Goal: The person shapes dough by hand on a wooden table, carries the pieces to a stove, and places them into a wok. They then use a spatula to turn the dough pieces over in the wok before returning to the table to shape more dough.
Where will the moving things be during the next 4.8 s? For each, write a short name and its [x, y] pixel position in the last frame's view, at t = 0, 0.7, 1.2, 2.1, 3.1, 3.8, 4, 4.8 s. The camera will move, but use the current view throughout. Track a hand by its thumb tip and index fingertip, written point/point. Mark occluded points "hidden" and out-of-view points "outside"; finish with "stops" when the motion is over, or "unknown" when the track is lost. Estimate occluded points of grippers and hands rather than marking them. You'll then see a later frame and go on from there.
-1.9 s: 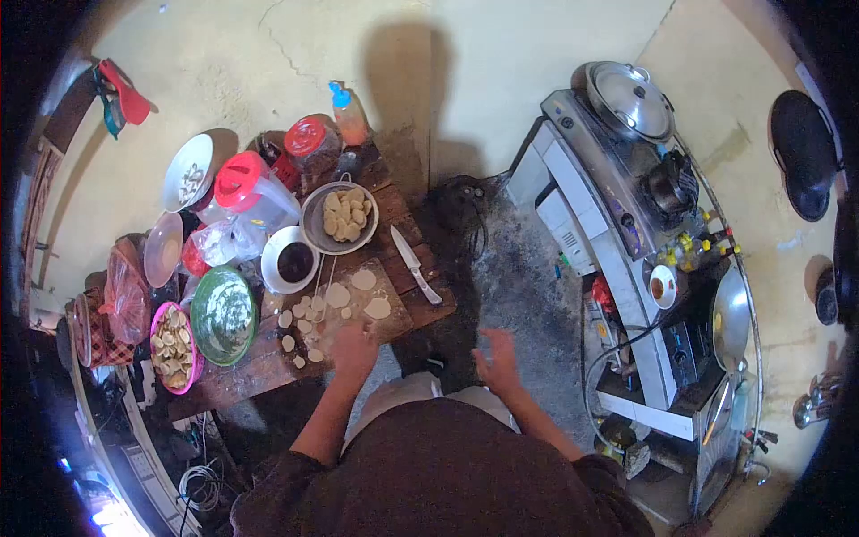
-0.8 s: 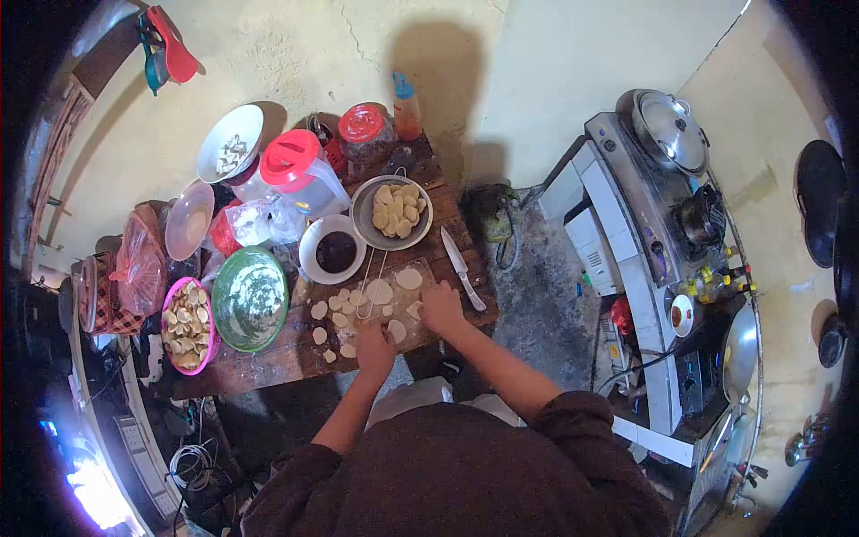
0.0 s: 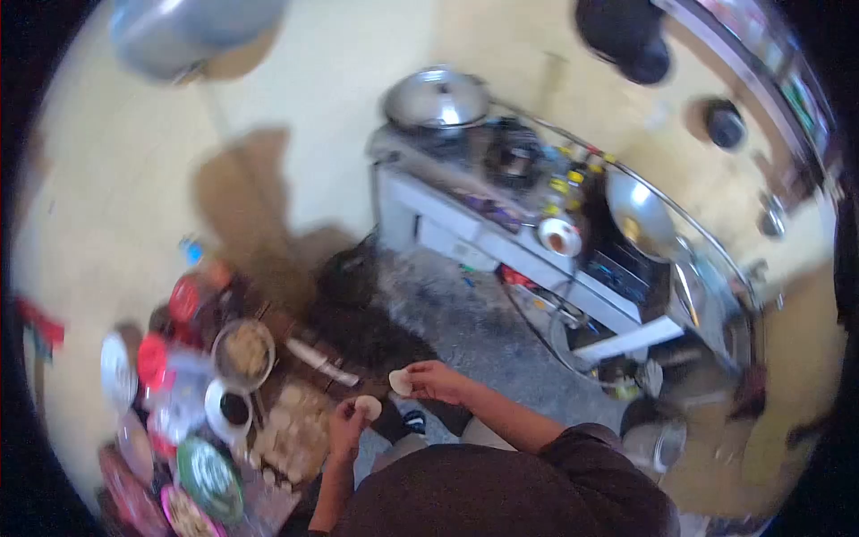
flat round dough piece: [400, 383] [646, 341] [679, 231] [636, 221] stops
flat round dough piece: [368, 407] [588, 331] [585, 268] [584, 301] [664, 236] [633, 218] [621, 222] [616, 217]
left hand: [365, 407]/[366, 403] [598, 323]/[593, 324] [594, 260]/[590, 262] [592, 289]/[587, 294] [669, 231]/[665, 230] [628, 246]/[622, 242] [605, 279]/[597, 276] [596, 292]/[589, 289]
right hand: [407, 376]/[399, 376] [651, 337]/[648, 337] [683, 229]/[683, 229] [639, 214]/[639, 215] [678, 236]/[671, 230] [638, 215]/[637, 213] [626, 216]/[624, 215] [623, 212]/[623, 212]

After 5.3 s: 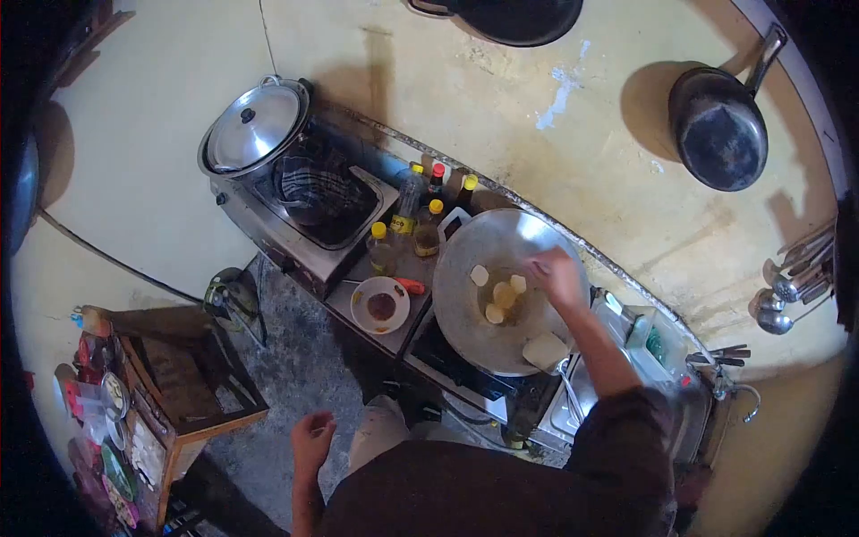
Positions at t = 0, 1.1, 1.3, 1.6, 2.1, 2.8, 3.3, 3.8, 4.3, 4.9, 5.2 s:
metal spatula with wooden handle: [565, 380] [577, 367] [560, 334] [531, 305] [552, 321] [564, 388] [566, 385] [571, 396] stops
flat round dough piece: [479, 275] [479, 275] [479, 275] [479, 275] [504, 296] stops
left hand: [332, 424]/[327, 417] [397, 428]/[394, 415] [399, 432]/[396, 420] [380, 432]/[376, 420] [390, 420]/[388, 407] [424, 421]/[422, 408] [375, 444]/[371, 431] [236, 453]/[236, 443] [190, 478]/[188, 469] [134, 483]/[133, 475] [136, 464]/[133, 455]
right hand: [533, 269]/[535, 265] [604, 417]/[608, 412] [590, 381]/[590, 374] [562, 343]/[566, 338] [587, 368]/[588, 363] [585, 437]/[589, 430] [583, 433]/[604, 428] [435, 487]/[460, 488] [307, 487]/[318, 478] [142, 450]/[136, 437] [139, 436]/[131, 424]

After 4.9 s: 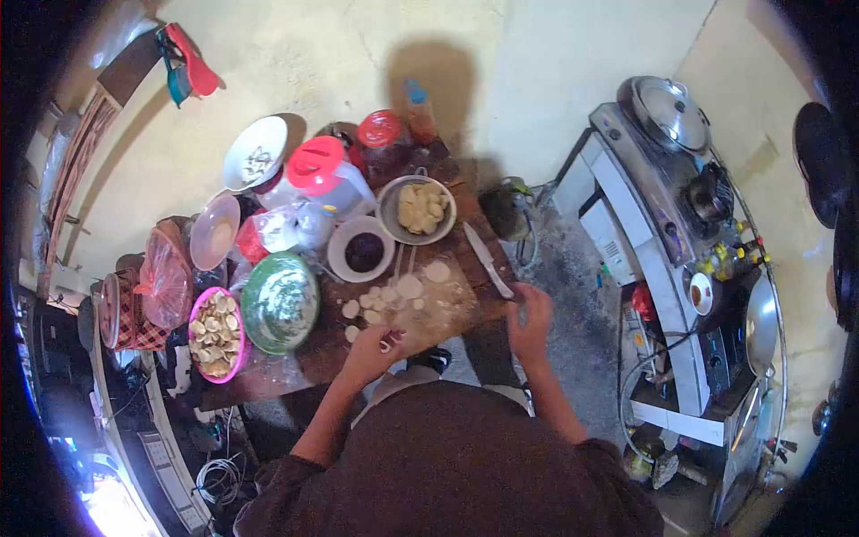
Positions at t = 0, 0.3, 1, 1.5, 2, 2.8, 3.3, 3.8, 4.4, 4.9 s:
flat round dough piece: [436, 271] [426, 268] [432, 282] [486, 309] [601, 412] [727, 417] [781, 353] [749, 341] stops
flat round dough piece: [409, 286] [409, 286] [410, 286] [343, 304] [524, 333] [695, 349] [722, 315] [707, 352] [763, 355] [774, 340]
left hand: [404, 347]/[403, 334] [386, 314]/[388, 300] [405, 290]/[405, 280] [354, 298]/[353, 292] [521, 327]/[527, 317] [702, 348]/[698, 343] [728, 313]/[724, 310] [715, 344]/[709, 344] [767, 352]/[764, 351] [768, 354]/[767, 347]
right hand: [513, 307]/[524, 287] [437, 281]/[438, 260] [439, 285]/[443, 274] [491, 311]/[490, 308] [598, 409]/[597, 404] [727, 421]/[725, 423] [782, 352]/[782, 354] [754, 338]/[754, 339] [778, 363]/[774, 357] [776, 345]/[775, 343]

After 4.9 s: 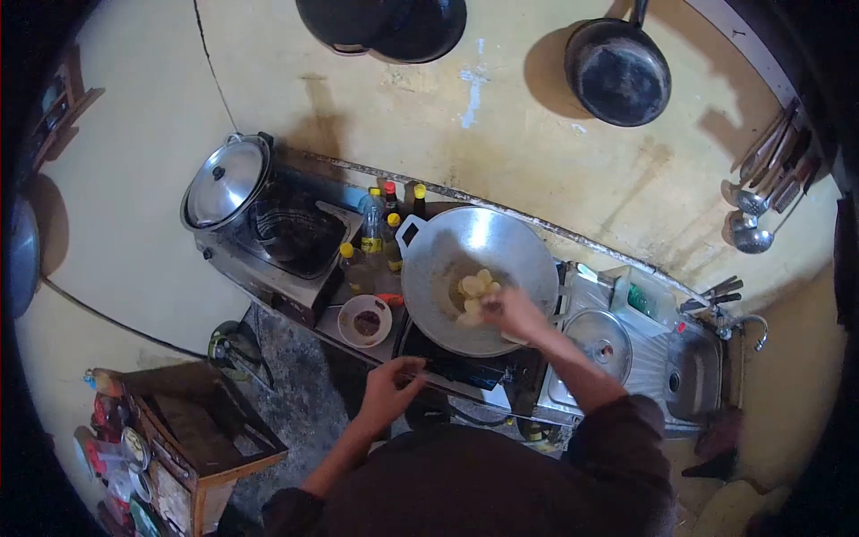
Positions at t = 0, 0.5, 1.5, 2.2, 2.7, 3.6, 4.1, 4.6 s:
metal spatula with wooden handle: [534, 344] [534, 344] [534, 344] [552, 360] [542, 335] [526, 351] [517, 322] [529, 311]
flat round dough piece: [494, 289] [494, 289] [494, 289] [494, 289] [494, 289] [494, 289] [487, 305] [488, 303]
flat round dough piece: [472, 309] [464, 267] stops
golden round dough piece: [475, 306] [475, 306] [475, 306] [475, 306] [475, 306] [468, 324] [468, 313] [468, 313]
left hand: [423, 379]/[420, 365] [348, 465]/[341, 459] [345, 456]/[338, 449] [391, 420]/[380, 405] [379, 433]/[368, 417] [318, 438]/[311, 417] [306, 436]/[301, 414] [306, 433]/[300, 413]
right hand: [483, 313]/[483, 307] [465, 260]/[464, 257] [505, 255]/[503, 252] [584, 400]/[593, 389] [582, 386]/[590, 376] [546, 408]/[554, 395] [544, 374]/[545, 361] [554, 363]/[556, 351]

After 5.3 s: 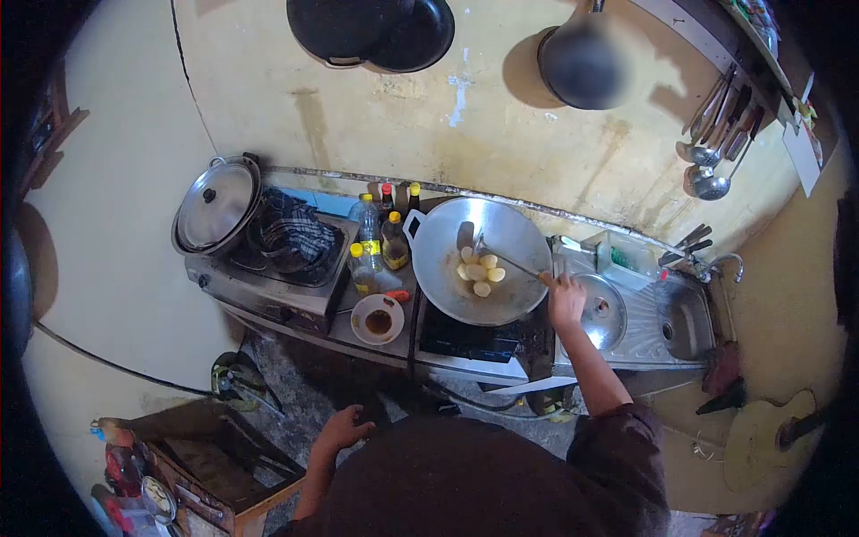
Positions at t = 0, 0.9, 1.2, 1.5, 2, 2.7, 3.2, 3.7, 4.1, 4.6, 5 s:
metal spatula with wooden handle: [513, 263] [520, 276] [516, 296] [516, 288] [504, 282] [521, 290] [514, 293] [526, 277] [541, 285] [526, 265] [517, 276]
flat round dough piece: [468, 254] [465, 264] [465, 271] [465, 277] stops
right hand: [556, 286]/[550, 276] [554, 309]/[556, 302] [556, 324]/[557, 320] [551, 326]/[553, 318] [538, 333]/[542, 318] [547, 345]/[550, 329] [544, 346]/[547, 331] [553, 322]/[554, 307] [576, 321]/[568, 310] [559, 303]/[551, 293] [553, 316]/[547, 303]

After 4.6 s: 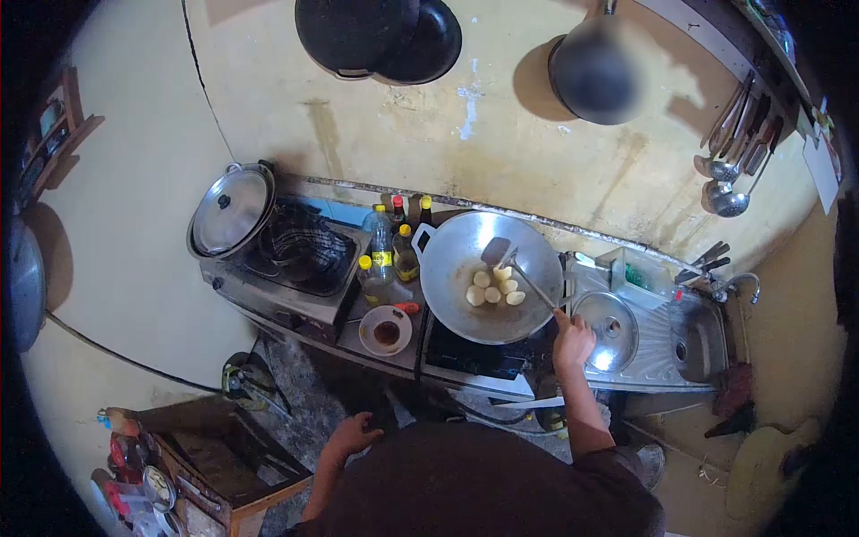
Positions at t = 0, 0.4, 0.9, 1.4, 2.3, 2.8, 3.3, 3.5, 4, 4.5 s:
metal spatula with wooden handle: [533, 285] [523, 296] [547, 309] [554, 314] [574, 324] [570, 332] [578, 340] stops
right hand: [564, 325]/[558, 314] [557, 338]/[552, 325] [581, 354]/[574, 342] [583, 370]/[582, 353] [611, 371]/[612, 364] [604, 366]/[615, 353] [592, 386]/[612, 379] [547, 423]/[569, 420] [360, 533]/[360, 518] outside

